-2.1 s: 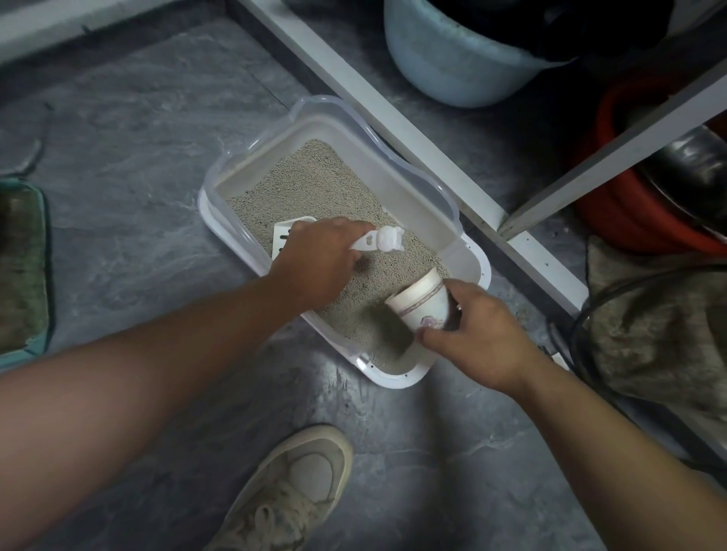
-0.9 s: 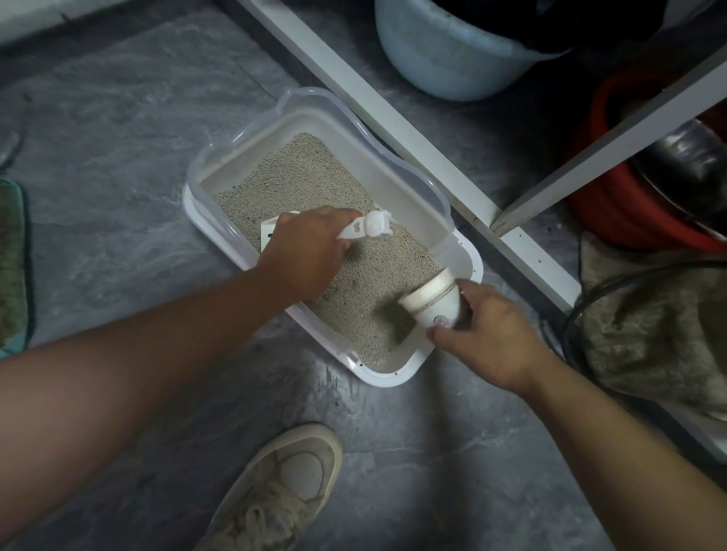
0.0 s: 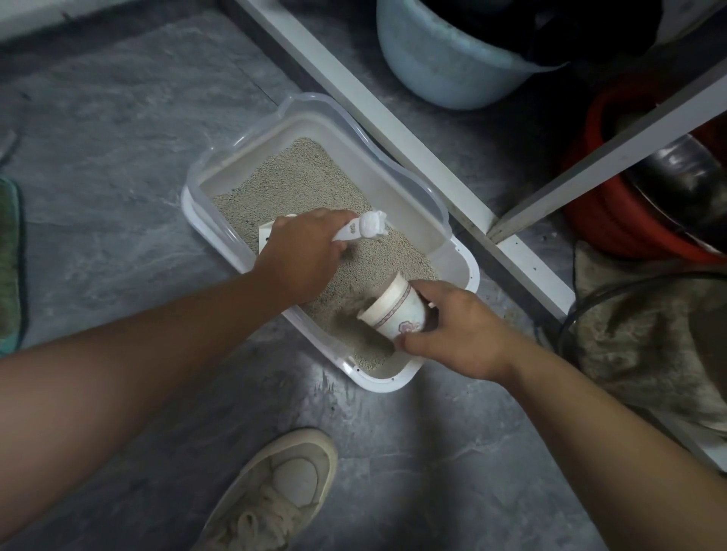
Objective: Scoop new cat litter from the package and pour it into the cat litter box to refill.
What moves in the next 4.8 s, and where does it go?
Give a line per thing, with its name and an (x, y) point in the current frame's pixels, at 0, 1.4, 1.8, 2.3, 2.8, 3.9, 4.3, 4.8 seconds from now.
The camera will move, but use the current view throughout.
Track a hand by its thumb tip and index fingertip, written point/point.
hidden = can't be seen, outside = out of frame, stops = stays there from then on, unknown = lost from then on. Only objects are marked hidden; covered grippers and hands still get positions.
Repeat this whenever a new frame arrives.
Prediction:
white paper cup: (396, 310) (448, 289) (440, 302) (438, 302) (443, 314) (541, 461) outside outside
white slotted litter scoop: (325, 232) (326, 232) (326, 235) (327, 235) (333, 243) (370, 298) (357, 308) (357, 308)
left hand: (340, 239)/(355, 215) (341, 239)/(355, 215) (342, 243)/(355, 219) (342, 245)/(356, 220) (347, 255)/(364, 233) (447, 347)/(459, 329) outside/(637, 549) outside
right hand: (398, 341)/(400, 312) (441, 314)/(454, 289) (436, 333)/(446, 306) (436, 332)/(445, 309) (438, 342)/(450, 310) (512, 489)/(564, 446) outside outside

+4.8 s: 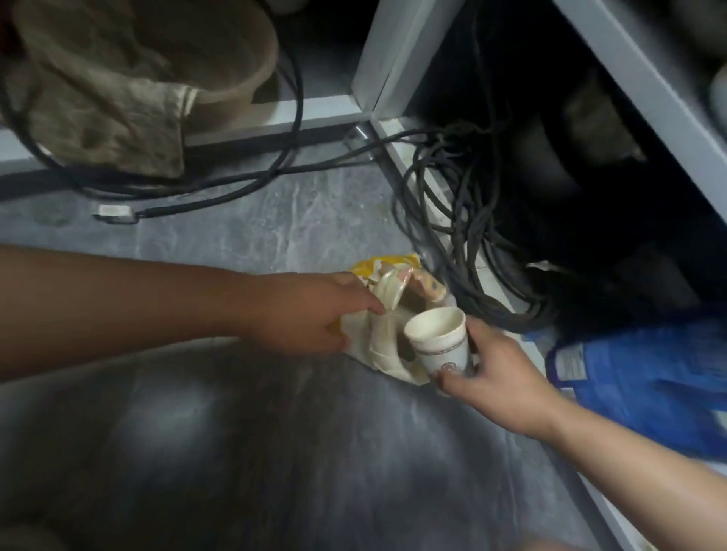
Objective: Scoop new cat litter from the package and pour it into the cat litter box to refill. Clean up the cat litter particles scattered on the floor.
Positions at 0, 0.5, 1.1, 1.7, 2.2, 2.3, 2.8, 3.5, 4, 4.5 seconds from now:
white paper cup: (438, 341) (414, 317) hidden hidden hidden hidden hidden hidden hidden hidden
left hand: (350, 341)/(389, 304) (364, 341)/(399, 305) (288, 376)/(308, 336) outside outside outside outside outside/(18, 419) outside/(4, 429) outside/(23, 411)
right hand: (438, 377)/(438, 331) (410, 344)/(405, 331) (401, 340)/(404, 307) (52, 405)/(56, 413) (130, 332)/(133, 337) (134, 323)/(129, 327) (86, 317)/(72, 297) outside (23, 356)/outside (95, 348)/(52, 344)

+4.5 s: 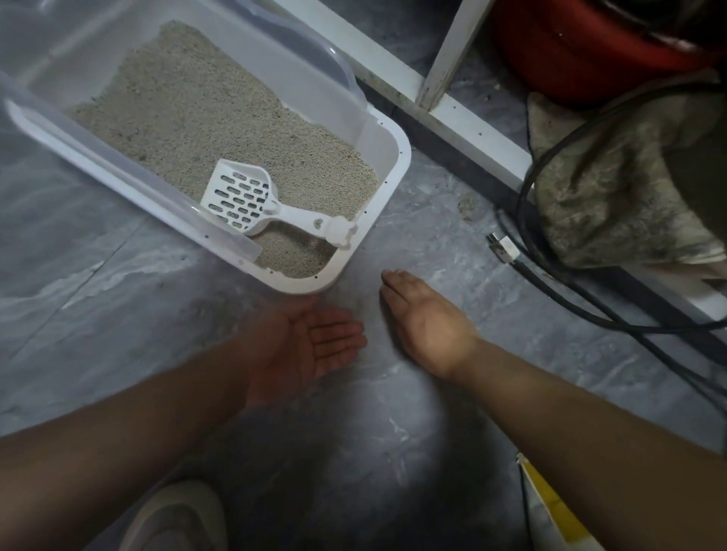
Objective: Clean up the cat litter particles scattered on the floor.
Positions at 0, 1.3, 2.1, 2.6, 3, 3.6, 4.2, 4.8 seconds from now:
left hand: (323, 305)/(353, 321) (339, 306)/(366, 323) (337, 306)/(364, 324) (335, 309)/(362, 328) (341, 310)/(366, 330) (339, 313)/(364, 331) (346, 315)/(369, 332) (341, 306)/(372, 330)
right hand: (407, 322)/(392, 291) (412, 332)/(421, 295) (404, 294)/(403, 284) (403, 313)/(387, 293) (435, 311)/(424, 278) (413, 309)/(405, 313) (377, 310)/(376, 317) (412, 311)/(436, 294)

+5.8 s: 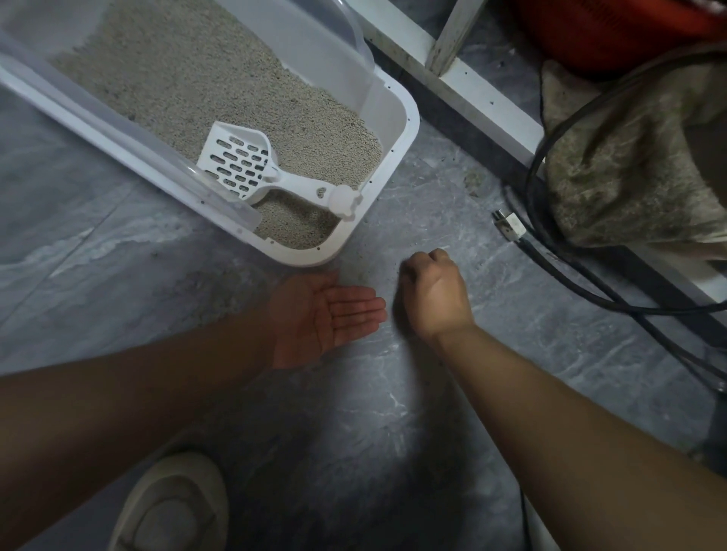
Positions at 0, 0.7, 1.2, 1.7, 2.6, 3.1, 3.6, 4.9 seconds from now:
left hand: (340, 278)/(372, 302) (358, 291)/(374, 303) (346, 281)/(378, 304) (349, 282)/(380, 304) (346, 283)/(377, 304) (349, 285)/(380, 305) (349, 284)/(379, 305) (353, 278)/(387, 303)
right hand: (418, 275)/(413, 274) (340, 322)/(333, 318) (400, 294)/(383, 258) (444, 316)/(443, 284) (422, 295)/(420, 300) (450, 315)/(454, 311) (408, 277)/(419, 272) (425, 293)/(440, 285)

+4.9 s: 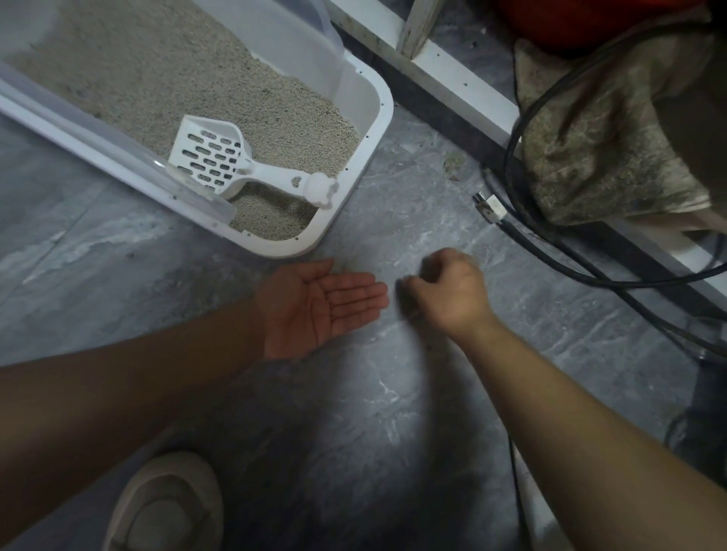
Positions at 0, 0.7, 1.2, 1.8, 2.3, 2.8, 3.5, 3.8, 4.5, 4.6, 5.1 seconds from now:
left hand: (335, 268)/(371, 291) (327, 262)/(363, 279) (334, 259)/(371, 277) (327, 245)/(376, 270) (319, 252)/(367, 271) (323, 253)/(368, 276) (357, 256)/(399, 282) (410, 135)/(480, 201) unknown
right hand: (408, 279)/(424, 270) (391, 286)/(396, 282) (412, 305)/(428, 300) (398, 303)/(399, 307) (397, 283)/(394, 272) (396, 290)/(401, 275) (438, 282)/(439, 258) (578, 229)/(559, 267) unknown

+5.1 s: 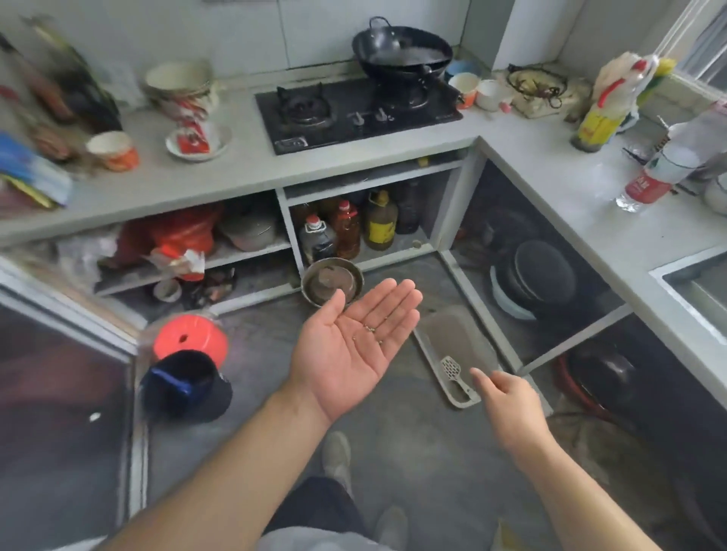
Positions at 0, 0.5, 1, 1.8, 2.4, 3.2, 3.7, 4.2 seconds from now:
left hand: (345, 294)/(394, 294) (89, 329)/(145, 314) (8, 346)/(64, 323) (29, 350)/(67, 332) (115, 384)/(138, 372) (134, 380)/(163, 370) (121, 377)/(151, 365) unknown
right hand: (475, 372)/(499, 400) (284, 345)/(297, 373) (185, 318)/(205, 332) (121, 302)/(128, 310) (162, 342)/(161, 349) (142, 369)/(145, 371) (128, 376)/(131, 380) (125, 349)/(125, 358)

